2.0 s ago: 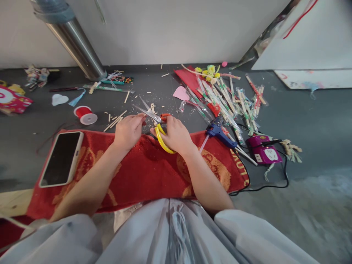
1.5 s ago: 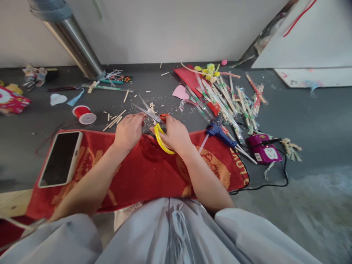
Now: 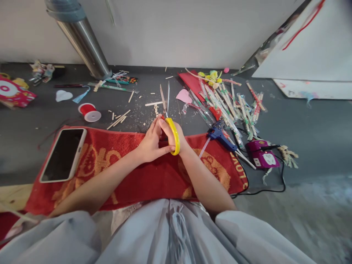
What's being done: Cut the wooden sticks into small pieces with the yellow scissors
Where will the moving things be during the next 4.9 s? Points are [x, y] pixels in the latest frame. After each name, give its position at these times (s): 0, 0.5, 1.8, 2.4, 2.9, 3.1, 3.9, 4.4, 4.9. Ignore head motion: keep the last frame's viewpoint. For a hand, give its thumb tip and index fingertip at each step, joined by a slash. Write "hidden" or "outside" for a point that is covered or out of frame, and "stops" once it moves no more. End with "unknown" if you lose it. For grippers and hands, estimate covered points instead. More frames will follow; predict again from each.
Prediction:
yellow-handled scissors: [168, 120] [168, 120] hidden [172, 122] [163, 126] [162, 126] [162, 125] [167, 119] [167, 120]
thin wooden stick: [154, 103] [153, 105] hidden [159, 114] [150, 121] [151, 120] [148, 121] [152, 117] [154, 115]
left hand: [172, 150]/[166, 118] [171, 150]/[167, 119] [145, 131]/[147, 135] [137, 123]/[143, 124] [152, 122]/[152, 123] [149, 122]/[150, 127] [149, 121]/[151, 127] [152, 122]/[151, 127] [167, 136]/[159, 141]

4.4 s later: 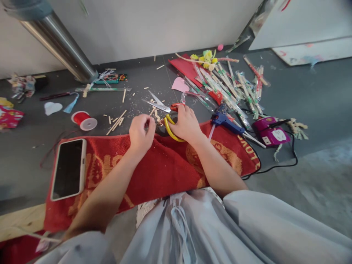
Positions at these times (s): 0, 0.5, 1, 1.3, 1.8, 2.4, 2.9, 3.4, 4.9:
yellow-handled scissors: [167, 114] [167, 114] [167, 114] [167, 113] [162, 120] [163, 121] [164, 122] hidden [168, 115]
thin wooden stick: [151, 114] [152, 112] [152, 112] [152, 112] [148, 114] [149, 115] [150, 115] hidden [149, 103]
left hand: [152, 120]/[152, 125] [170, 132]/[164, 139] [169, 133]/[164, 138] [156, 124]/[155, 131] [148, 117]/[149, 119] [146, 119]/[152, 121] [147, 119]/[152, 119] [165, 129]/[156, 110] [178, 150]/[164, 112]
right hand: [162, 119]/[172, 109] [162, 118]/[173, 110] [161, 120]/[172, 111] [162, 119]/[172, 109] [155, 127]/[165, 114] [153, 131]/[164, 115] [157, 127]/[164, 117] unknown

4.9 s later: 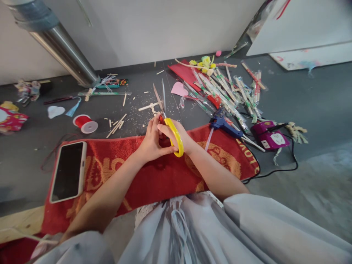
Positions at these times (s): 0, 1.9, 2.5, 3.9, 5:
yellow-handled scissors: [166, 119] [166, 117] [161, 121] [161, 124] [170, 113]
thin wooden stick: [148, 107] [148, 106] [148, 118] [149, 120] [154, 101]
left hand: [176, 153]/[163, 116] [164, 137]/[160, 115] [147, 121]/[148, 122] [144, 126]/[149, 123] [175, 145]/[163, 115]
right hand: [154, 125]/[161, 133] [157, 121]/[162, 127] [156, 125]/[166, 116] [151, 131]/[163, 118] [159, 115]/[162, 127]

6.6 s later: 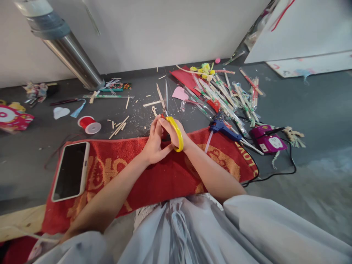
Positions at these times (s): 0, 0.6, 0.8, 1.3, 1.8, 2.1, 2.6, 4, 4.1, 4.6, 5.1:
yellow-handled scissors: [168, 117] [166, 121] [165, 123] [163, 126] [162, 127] [163, 126] [163, 126] [170, 117] [170, 117] [169, 117] [182, 109]
thin wooden stick: [152, 103] [151, 117] [151, 120] [149, 123] [149, 123] [149, 122] [151, 123] [156, 103] [156, 104] [155, 104] [168, 95]
left hand: [175, 146]/[163, 117] [144, 121]/[147, 115] [150, 123]/[152, 123] [150, 123]/[152, 128] [150, 124]/[152, 128] [150, 125]/[151, 129] [146, 127]/[151, 130] [178, 149]/[163, 117] [178, 149]/[163, 117] [179, 147]/[163, 116] [146, 124]/[145, 114]
right hand: [157, 118]/[160, 130] [161, 123]/[169, 117] [159, 126]/[168, 120] [156, 129]/[167, 122] [154, 133]/[166, 122] [154, 131]/[166, 121] [155, 131]/[166, 120] [161, 115]/[165, 131] [160, 116]/[164, 131] [159, 117]/[164, 132] [171, 109]/[171, 122]

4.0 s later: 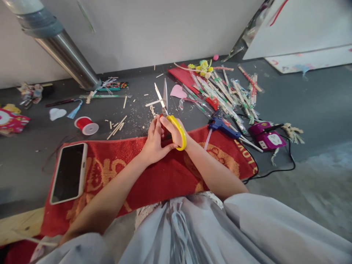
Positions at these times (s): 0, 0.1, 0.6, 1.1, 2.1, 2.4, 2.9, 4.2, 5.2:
yellow-handled scissors: [168, 116] [168, 116] [167, 116] [181, 108] [163, 126] [164, 126] [164, 126] [169, 123] [168, 123]
thin wooden stick: [153, 103] [153, 103] [152, 104] [165, 94] [150, 119] [149, 120] [149, 120] [140, 115] [142, 115]
left hand: [177, 148]/[161, 116] [177, 148]/[161, 116] [178, 147]/[161, 116] [144, 124]/[142, 114] [144, 126]/[149, 124] [142, 127]/[148, 125] [141, 127]/[147, 124] [141, 120]/[140, 110] [142, 120]/[142, 117]
right hand: [159, 115]/[163, 130] [158, 116]/[162, 131] [157, 117]/[162, 131] [169, 108]/[170, 121] [162, 130]/[165, 121] [163, 129]/[166, 122] [161, 130]/[166, 121] [164, 126]/[174, 117] [164, 125]/[174, 117]

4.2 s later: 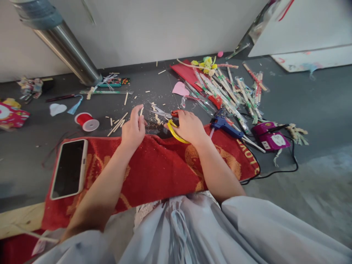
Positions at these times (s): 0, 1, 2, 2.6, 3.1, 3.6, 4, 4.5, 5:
thin wooden stick: [141, 112] [143, 112] [144, 114] [143, 116] [144, 117] [142, 119] [142, 120] [142, 120] [141, 112]
left hand: [142, 117]/[142, 107] [143, 117]/[143, 114] [141, 118]/[145, 118] [140, 119]/[144, 116] [143, 117]/[145, 119] [144, 119]/[145, 119] [144, 120]/[146, 119] [143, 124]/[141, 110] [139, 117]/[144, 112]

